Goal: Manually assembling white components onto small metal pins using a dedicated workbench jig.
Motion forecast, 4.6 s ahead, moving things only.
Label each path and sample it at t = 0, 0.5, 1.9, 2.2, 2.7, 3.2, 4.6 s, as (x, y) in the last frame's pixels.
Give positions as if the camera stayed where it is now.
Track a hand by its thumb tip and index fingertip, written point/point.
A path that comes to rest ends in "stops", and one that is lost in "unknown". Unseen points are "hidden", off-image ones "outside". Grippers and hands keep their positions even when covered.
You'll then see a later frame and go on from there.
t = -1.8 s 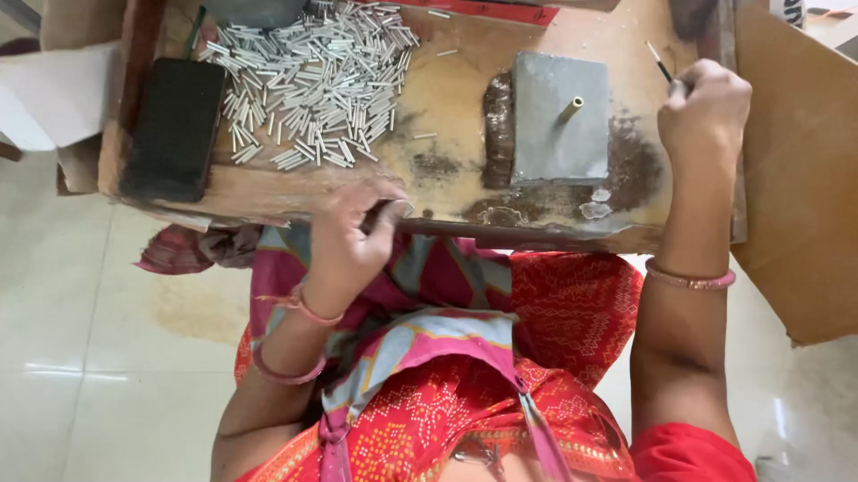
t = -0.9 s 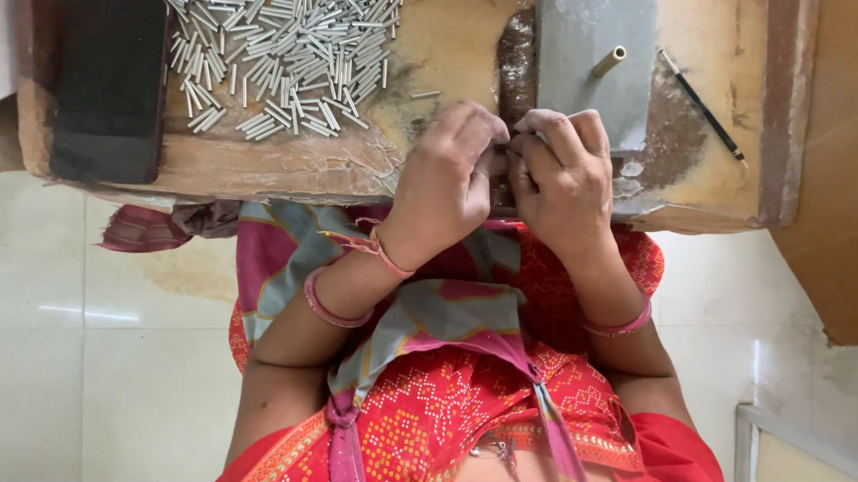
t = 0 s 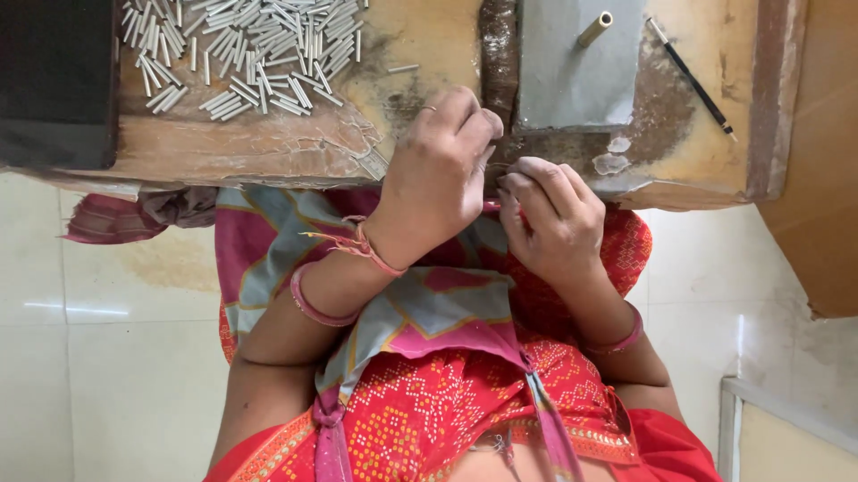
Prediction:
brass tube: (595, 29) (595, 29) (606, 6) (567, 91) (573, 100) (562, 93) (552, 73)
left hand: (488, 148)/(495, 131) (494, 194)/(533, 181) (600, 21)/outside (557, 103)/(556, 82) (563, 113)/(556, 98) (556, 104)/(551, 85) (547, 98)/(542, 63)
right hand: (511, 189)/(511, 177) (525, 197)/(534, 188) (610, 149)/(609, 148) (607, 140)/(604, 138) (595, 89)/(596, 81) (584, 112)/(589, 60) (566, 77)/(577, 55)

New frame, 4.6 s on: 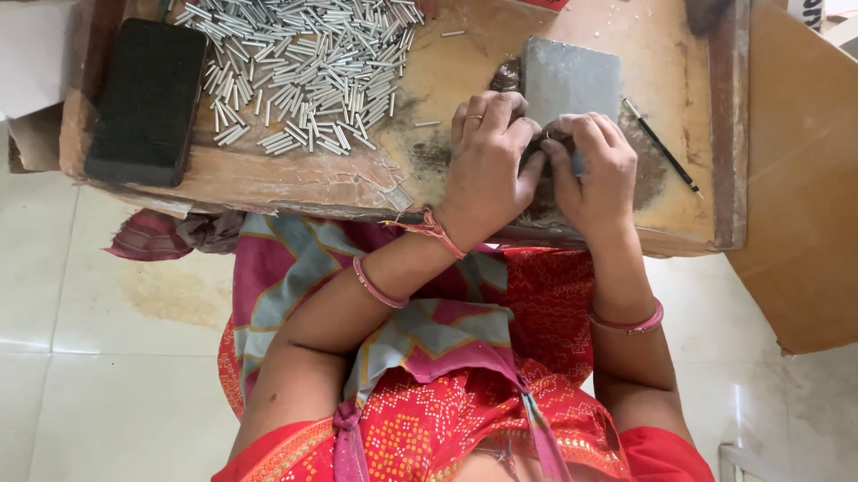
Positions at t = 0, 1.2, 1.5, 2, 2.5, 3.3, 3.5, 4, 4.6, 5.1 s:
brass tube: (544, 138) (562, 161) stops
small silver ferrule: (426, 123) (426, 123) (426, 123) (426, 123) (426, 123) hidden hidden hidden (543, 267) (544, 274)
left hand: (539, 158)/(535, 132) (490, 253)/(495, 247) (498, 271)/(511, 258) (478, 250)/(485, 242) (485, 245)/(481, 239) (432, 159)/(447, 140) (499, 222)/(520, 206) (523, 269)/(541, 252) (523, 271)/(526, 270) (527, 281)/(519, 271)
right hand: (553, 143)/(562, 127) (561, 275)/(561, 272) (517, 278)/(531, 255) (535, 242)/(535, 242) (492, 253)/(501, 232) (520, 228)/(527, 224) (527, 224)/(531, 222) (548, 256)/(547, 252) (560, 276)/(560, 274) (546, 280)/(550, 274)

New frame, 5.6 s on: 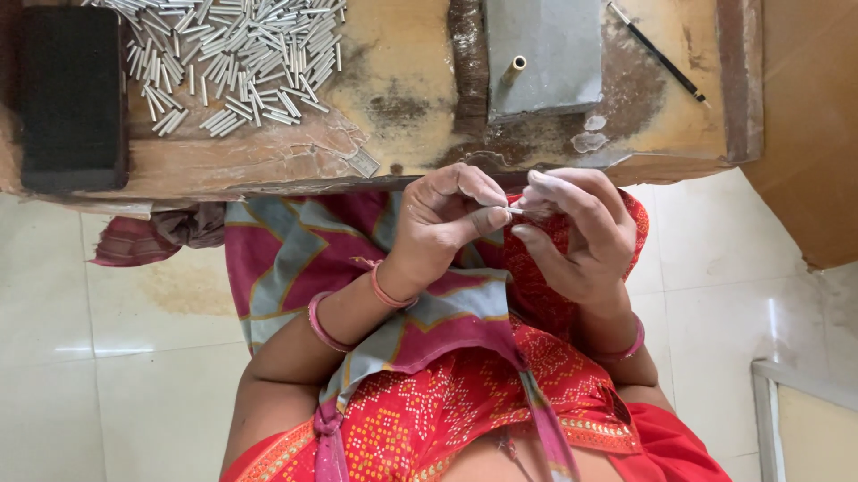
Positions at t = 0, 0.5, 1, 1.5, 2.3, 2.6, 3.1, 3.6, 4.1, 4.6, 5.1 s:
brass tube: (513, 71) (513, 71) (513, 71) (513, 71) (513, 71) (513, 71) (513, 71) (531, 57) (538, 49) stops
small silver ferrule: (513, 210) (520, 226) (517, 228) hidden hidden hidden hidden hidden (627, 86) stops
left hand: (502, 218)/(491, 209) (507, 224)/(500, 226) (517, 234)/(503, 230) (506, 224)/(490, 223) (448, 157)/(439, 156) (458, 150)/(467, 113) (443, 131)/(449, 67) (448, 93)/(446, 6) (439, 85)/(457, 58) (458, 88)/(456, 73) (498, 149)/(500, 140)
right hand: (522, 215)/(536, 184) (527, 222)/(542, 219) (524, 224)/(533, 224) (522, 231)/(524, 224) (520, 170)/(520, 163) (524, 167)/(524, 161) (569, 84)/(577, 67) (540, 61)/(535, 37) (481, 85)/(470, 61) (483, 84)/(480, 71) (520, 151)/(508, 141)

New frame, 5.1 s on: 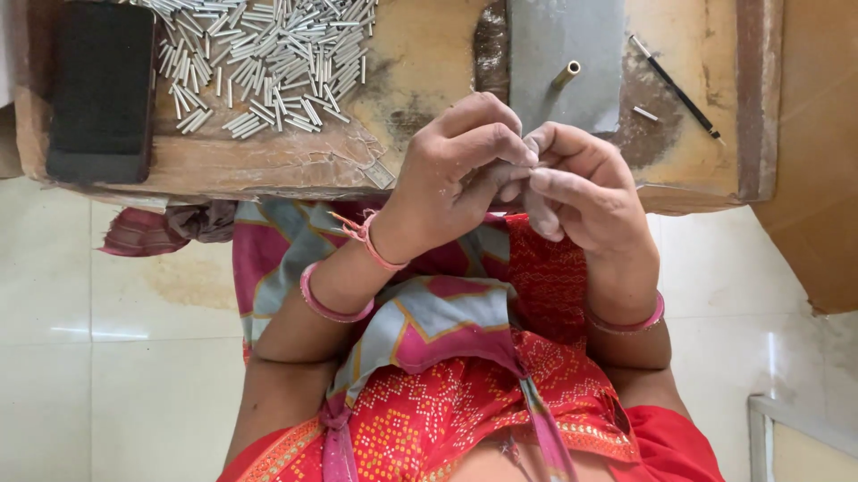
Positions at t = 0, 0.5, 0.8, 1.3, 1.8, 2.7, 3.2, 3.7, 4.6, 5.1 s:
left hand: (522, 168)/(526, 161) (518, 182)/(521, 176) (444, 129)/(442, 131) (475, 151)/(469, 149) (367, 96)/(381, 68) (495, 165)/(508, 153) (514, 215)/(525, 181) (515, 202)/(520, 201) (524, 218)/(512, 209) (523, 219)/(517, 219)
right hand: (542, 171)/(530, 160) (536, 183)/(553, 187) (530, 118)/(538, 111) (489, 171)/(496, 138) (525, 166)/(525, 160) (531, 168)/(533, 166) (545, 187)/(539, 184) (553, 205)/(550, 197) (537, 212)/(542, 200) (540, 224)/(557, 201)

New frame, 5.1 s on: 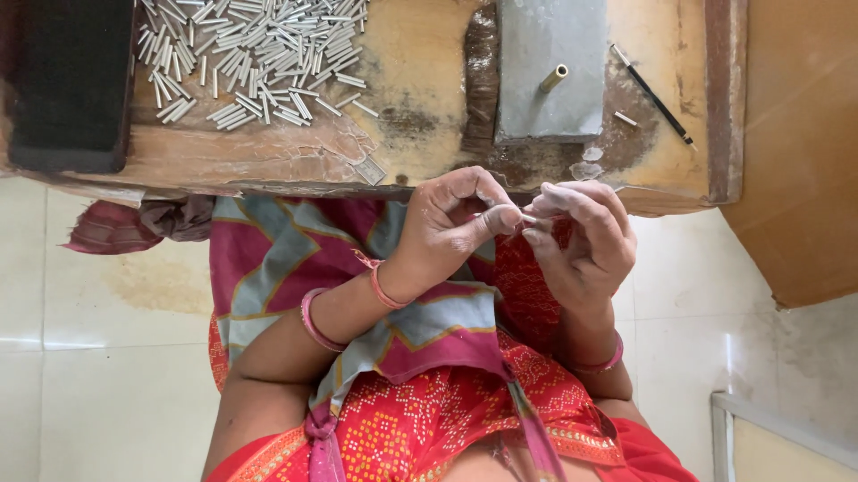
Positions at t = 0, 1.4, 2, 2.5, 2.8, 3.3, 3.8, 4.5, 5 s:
small silver ferrule: (527, 218) (512, 207) (526, 218) (533, 222) (538, 229) hidden hidden hidden hidden
left hand: (513, 215)/(507, 215) (501, 201)/(493, 207) (520, 207)/(499, 222) (526, 218)/(506, 218) (532, 227)/(511, 226) (533, 240)/(509, 231) (514, 190)/(503, 203) (496, 28)/outside outside
right hand: (529, 220)/(546, 198) (514, 220)/(533, 189) (530, 214)/(543, 219) (535, 216)/(549, 219) (543, 227)/(558, 227) (539, 242)/(548, 234) (518, 205)/(526, 180) (510, 177)/(509, 169) (626, 76)/(638, 73)

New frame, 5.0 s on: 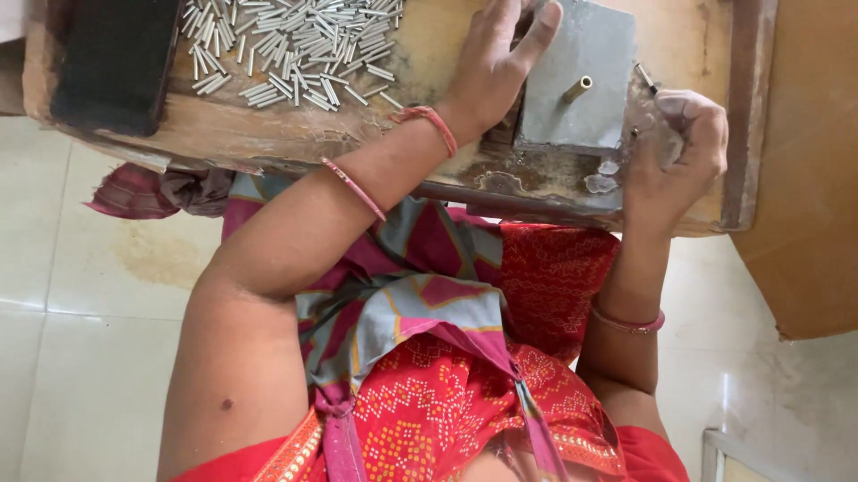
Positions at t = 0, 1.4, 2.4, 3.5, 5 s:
dark brown bristle bundle: hidden (522, 65) (516, 78) (516, 78) (722, 89)
left hand: (557, 19)/outside (486, 109)/(498, 91) (481, 154)/(508, 122) (477, 149)/(508, 118) (542, 13)/(537, 21)
right hand: (648, 117)/(661, 115) (541, 71)/(533, 47) (505, 176)/(513, 135) (511, 197)/(511, 163) (743, 85)/(733, 77)

